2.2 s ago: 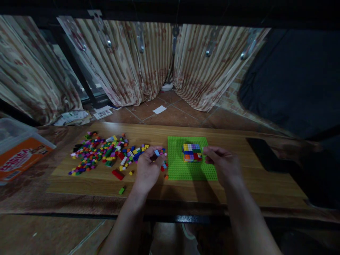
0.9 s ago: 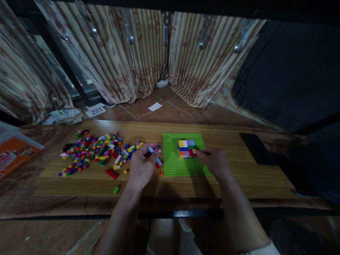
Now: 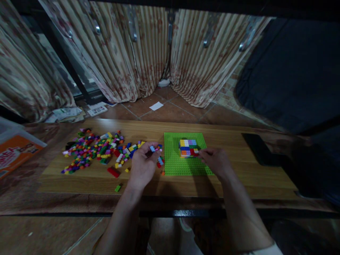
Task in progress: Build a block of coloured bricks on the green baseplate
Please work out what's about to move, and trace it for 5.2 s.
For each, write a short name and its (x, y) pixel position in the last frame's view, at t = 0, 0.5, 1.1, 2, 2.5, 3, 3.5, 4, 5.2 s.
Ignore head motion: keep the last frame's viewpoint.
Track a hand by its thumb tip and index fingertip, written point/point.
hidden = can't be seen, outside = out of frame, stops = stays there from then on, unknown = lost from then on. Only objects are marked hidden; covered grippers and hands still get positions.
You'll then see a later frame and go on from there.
small light blue brick: (152, 148) (159, 153) (163, 153) (169, 153) (170, 153) (168, 156) (155, 154) (152, 153) hidden
magenta brick: hidden hidden hidden (175, 157) (176, 157) (174, 159) (162, 158) (156, 158) (157, 158)
left hand: (163, 151)/(160, 146) (167, 157)/(168, 150) (178, 168)/(184, 153) (176, 158)/(175, 144) (176, 159)/(175, 145) (176, 160)/(175, 147) (163, 160)/(165, 148) (156, 155)/(156, 154) (136, 160)/(140, 157)
right hand: (200, 152)/(197, 156) (198, 150)/(196, 155) (197, 150)/(195, 155) (181, 155)/(178, 155) (177, 155)/(176, 157) (190, 145)/(190, 147) (159, 165)/(158, 166) (158, 153)/(156, 155) (159, 161)/(154, 155)

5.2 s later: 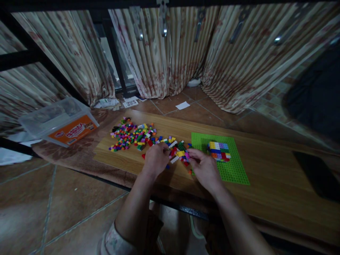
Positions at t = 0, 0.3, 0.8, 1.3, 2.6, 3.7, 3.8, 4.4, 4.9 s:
magenta brick: (187, 154) (182, 160) (174, 169) stops
tiny yellow brick: hidden hidden hidden hidden hidden (187, 154) (188, 153) (183, 157) (179, 160)
left hand: (167, 151)/(171, 150) (165, 148)/(170, 147) (171, 147)/(173, 147) (171, 145)/(174, 146) (146, 156)/(150, 154) (188, 157)/(191, 155) (188, 156)/(190, 156) (181, 154)/(184, 155) (153, 152)/(157, 148)
right hand: (189, 158)/(185, 150) (194, 157)/(190, 156) (185, 163)/(183, 163) (188, 163)/(186, 163) (183, 166)/(179, 166) (189, 156)/(187, 155) (189, 156)/(187, 156) (192, 155)/(194, 153) (182, 161)/(178, 159)

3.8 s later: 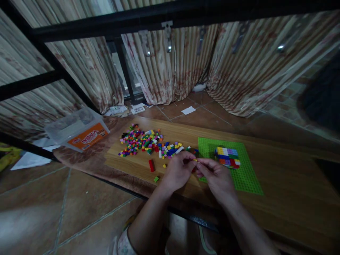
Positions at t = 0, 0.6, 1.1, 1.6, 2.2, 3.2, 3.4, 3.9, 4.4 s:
tiny yellow brick: (195, 159) (189, 163) (185, 166) (186, 164) (189, 162) (244, 165) (239, 163) stops
left hand: (195, 162)/(197, 162) (188, 160)/(191, 161) (160, 157)/(163, 154) (164, 154)/(165, 153) (170, 151)/(170, 151) (222, 166)/(225, 154) (224, 167)/(227, 154) stops
right hand: (196, 163)/(194, 162) (199, 161)/(200, 159) (188, 167)/(184, 165) (191, 166)/(185, 165) (192, 164)/(187, 163) (245, 167)/(244, 166) (240, 165)/(238, 163) (238, 163)/(239, 162) (238, 162)/(240, 162)

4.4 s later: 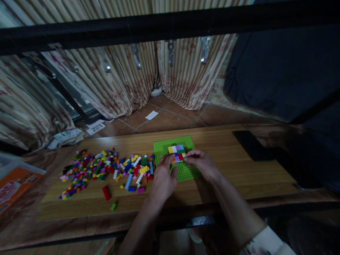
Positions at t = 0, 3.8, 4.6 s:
right hand: (183, 158)/(187, 157) (167, 204)/(163, 188) (121, 167)/(127, 160)

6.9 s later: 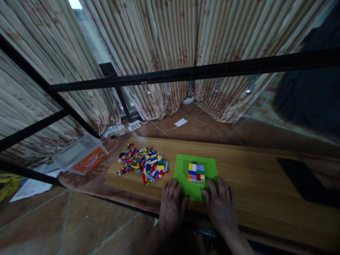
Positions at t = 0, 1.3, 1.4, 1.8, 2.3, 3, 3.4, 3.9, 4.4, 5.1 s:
yellow rectangular brick: hidden hidden hidden (191, 201) (206, 207) (214, 210) (214, 225) (216, 230) (194, 200) (164, 177)
small pale blue brick: hidden hidden hidden hidden (193, 209) (203, 209) (206, 222) (208, 224) hidden hidden
small white brick: hidden hidden hidden hidden (192, 214) (194, 217) (195, 216) (196, 215) (181, 203) (166, 192)
left hand: (183, 198)/(182, 185) (147, 158)/(149, 157) (157, 168)/(158, 168) (192, 208)/(192, 210) (195, 212)/(194, 209) (195, 214)/(193, 207) (197, 216)/(193, 204) (198, 215)/(193, 206) (163, 188)/(162, 189) (157, 183)/(155, 176)
right hand: (205, 191)/(208, 181) (207, 193)/(210, 184) (209, 194)/(211, 184) (188, 204)/(183, 194) (207, 206)/(200, 196) (207, 209)/(202, 207) (194, 223)/(190, 216) (196, 219)/(192, 212) (180, 194)/(178, 194) (168, 179)/(165, 171)

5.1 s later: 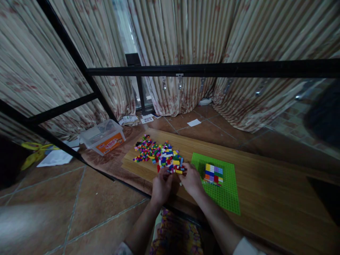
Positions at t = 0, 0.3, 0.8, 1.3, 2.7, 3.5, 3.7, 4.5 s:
long light blue brick: (182, 161) (182, 161) (182, 161) (182, 161) hidden (218, 182) (240, 197) (237, 197)
left hand: (173, 175)/(170, 169) (167, 178)/(165, 171) (164, 169)/(165, 163) (168, 168)/(169, 163) (182, 180)/(180, 169) (197, 189)/(197, 174) (204, 195)/(203, 177) (212, 198)/(209, 179)
right hand: (182, 174)/(180, 166) (186, 177)/(183, 168) (175, 188)/(170, 187) (186, 170)/(182, 166) (183, 162)/(181, 159) (222, 185)/(219, 180) (243, 199)/(240, 195) (240, 199)/(234, 195)

